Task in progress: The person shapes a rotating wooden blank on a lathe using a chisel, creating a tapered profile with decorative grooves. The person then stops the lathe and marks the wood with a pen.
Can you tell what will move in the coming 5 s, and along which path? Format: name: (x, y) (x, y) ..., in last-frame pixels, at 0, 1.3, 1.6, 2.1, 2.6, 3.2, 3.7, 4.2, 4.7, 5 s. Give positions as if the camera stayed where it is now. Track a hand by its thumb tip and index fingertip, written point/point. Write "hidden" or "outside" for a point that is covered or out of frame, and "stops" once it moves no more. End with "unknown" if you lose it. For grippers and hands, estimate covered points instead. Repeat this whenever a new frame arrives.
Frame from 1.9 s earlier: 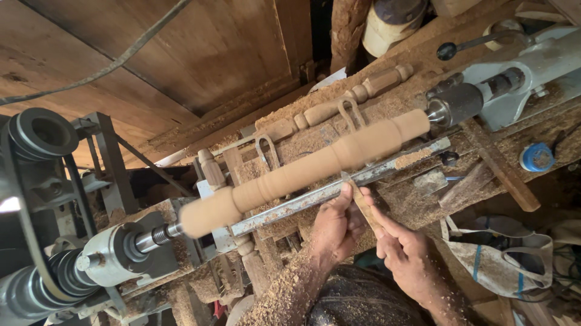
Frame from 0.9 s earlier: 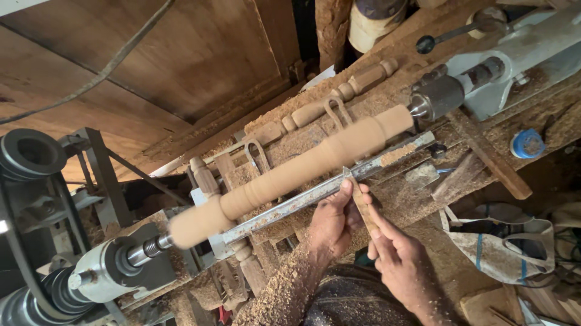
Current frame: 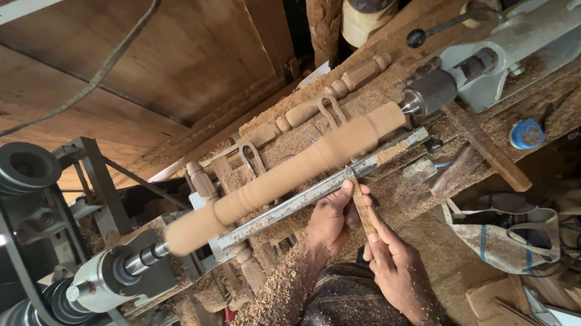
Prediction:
right hand: (371, 239)/(368, 204) (370, 238)/(368, 206) (369, 235)/(367, 205) (370, 235)/(368, 203) (378, 227)/(372, 197) (369, 236)/(361, 204) (365, 233)/(365, 202) (364, 228)/(365, 199) (373, 232)/(366, 199) (373, 234)/(363, 202)

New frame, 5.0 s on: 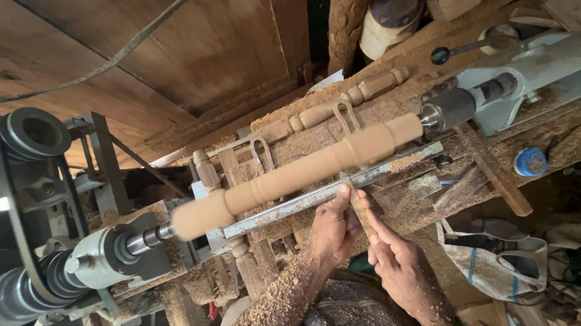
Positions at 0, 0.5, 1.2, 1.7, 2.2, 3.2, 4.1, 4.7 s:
flat double-ended metal turning chisel: (365, 220) (377, 226) (378, 221) (386, 219) (387, 217) (379, 218) (370, 222) (409, 262)
left hand: (343, 187)/(360, 195) (360, 190)/(377, 197) (362, 186)/(379, 195) (365, 184)/(384, 194) (364, 184)/(384, 194) (361, 183)/(379, 194) (348, 188)/(367, 198) (399, 259)/(410, 258)
right hand: (373, 241)/(367, 209) (383, 248)/(381, 217) (383, 236)/(382, 213) (394, 236)/(387, 207) (394, 236)/(388, 206) (384, 235)/(383, 207) (379, 242)/(372, 212) (416, 238)/(402, 219)

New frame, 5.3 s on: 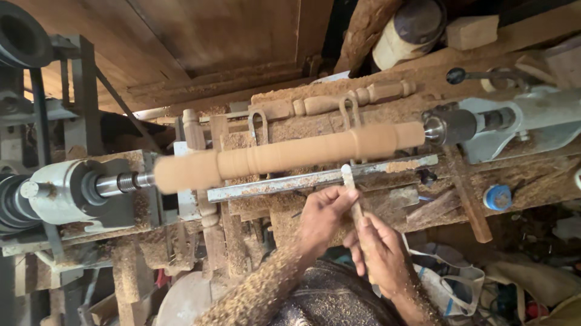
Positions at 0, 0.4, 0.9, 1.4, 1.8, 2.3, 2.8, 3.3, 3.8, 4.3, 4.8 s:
flat double-ended metal turning chisel: (360, 225) (366, 221) (365, 217) (351, 220) (360, 220) (357, 220) (357, 220) (346, 220) (338, 220) (331, 218) (320, 219)
left hand: (352, 193)/(358, 204) (351, 185)/(363, 192) (352, 183)/(362, 192) (335, 186)/(346, 196) (350, 184)/(359, 193) (349, 184)/(358, 194) (350, 184)/(358, 194) (333, 187)/(341, 198) (321, 187)/(330, 194) (312, 187)/(322, 194) (299, 189)/(309, 197)
right hand: (364, 224)/(350, 219) (366, 221)/(361, 201) (364, 219)/(363, 199) (350, 221)/(345, 203) (359, 222)/(358, 201) (357, 221)/(356, 201) (355, 220)/(358, 201) (346, 221)/(342, 203) (337, 222)/(332, 206) (331, 221)/(325, 203) (320, 222)/(314, 205)

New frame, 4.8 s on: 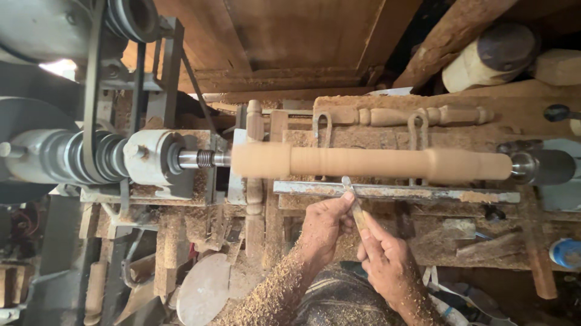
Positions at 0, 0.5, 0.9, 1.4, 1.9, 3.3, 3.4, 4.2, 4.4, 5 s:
flat double-ended metal turning chisel: (364, 231) (353, 228) (346, 226) (341, 223) (337, 221) (346, 219) (348, 220) (390, 227) (405, 231) (405, 241)
left hand: (348, 197)/(356, 207) (335, 195)/(341, 209) (327, 195)/(330, 210) (317, 193)/(322, 207) (312, 191)/(317, 206) (321, 192)/(326, 208) (323, 191)/(328, 209) (352, 191)/(346, 190) (372, 151)/(347, 130) (394, 144)/(352, 167)
right hand: (364, 234)/(359, 215) (353, 232)/(349, 214) (347, 229)/(340, 212) (341, 228)/(336, 209) (337, 225)/(332, 209) (349, 222)/(343, 206) (351, 223)/(345, 204) (392, 236)/(389, 213) (408, 241)/(409, 222) (405, 253)/(409, 223)

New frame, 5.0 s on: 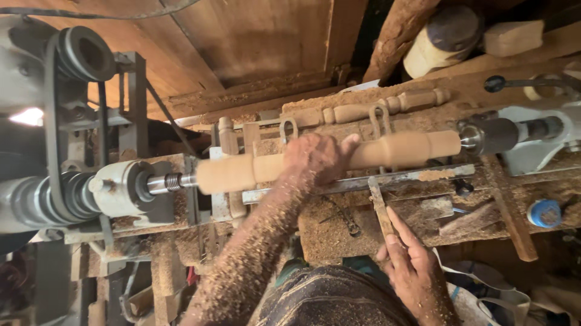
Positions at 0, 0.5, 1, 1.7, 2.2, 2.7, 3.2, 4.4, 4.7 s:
flat double-ended metal turning chisel: (388, 229) (370, 229) (338, 232) (326, 232) (311, 234) (321, 233) (339, 229) (302, 235) (304, 232)
left hand: (359, 138)/(326, 166) (344, 139)/(322, 144) (328, 199)/(335, 214) (315, 200)/(322, 214) (299, 202)/(305, 216) (310, 201)/(317, 217) (330, 197)/(337, 211) (288, 203)/(294, 215) (293, 203)/(301, 214)
right hand: (388, 240)/(389, 211) (371, 239)/(370, 209) (338, 239)/(338, 212) (324, 238)/(329, 213) (310, 242)/(313, 213) (319, 240)/(323, 213) (337, 234)/(345, 211) (303, 243)/(302, 211) (304, 240)/(306, 209)

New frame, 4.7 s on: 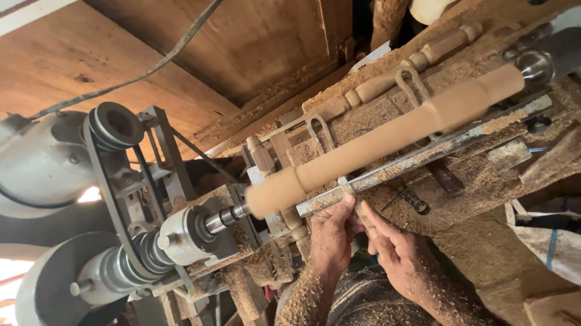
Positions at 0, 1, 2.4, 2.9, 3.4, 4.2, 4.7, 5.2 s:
flat double-ended metal turning chisel: (369, 225) (406, 209) (440, 196) (446, 193) (427, 201) (403, 209) (386, 215) (434, 212)
left hand: (348, 199)/(359, 208) (386, 183)/(396, 192) (418, 169)/(426, 179) (424, 166)/(434, 177) (406, 174)/(415, 183) (379, 186)/(389, 194) (361, 193)/(371, 201) (362, 130)/(341, 141)
right hand: (373, 234)/(364, 202) (405, 217)/(403, 191) (440, 202)/(438, 177) (443, 199)/(442, 178) (427, 211)/(424, 185) (409, 221)/(400, 187) (390, 224)/(380, 193) (439, 222)/(435, 190)

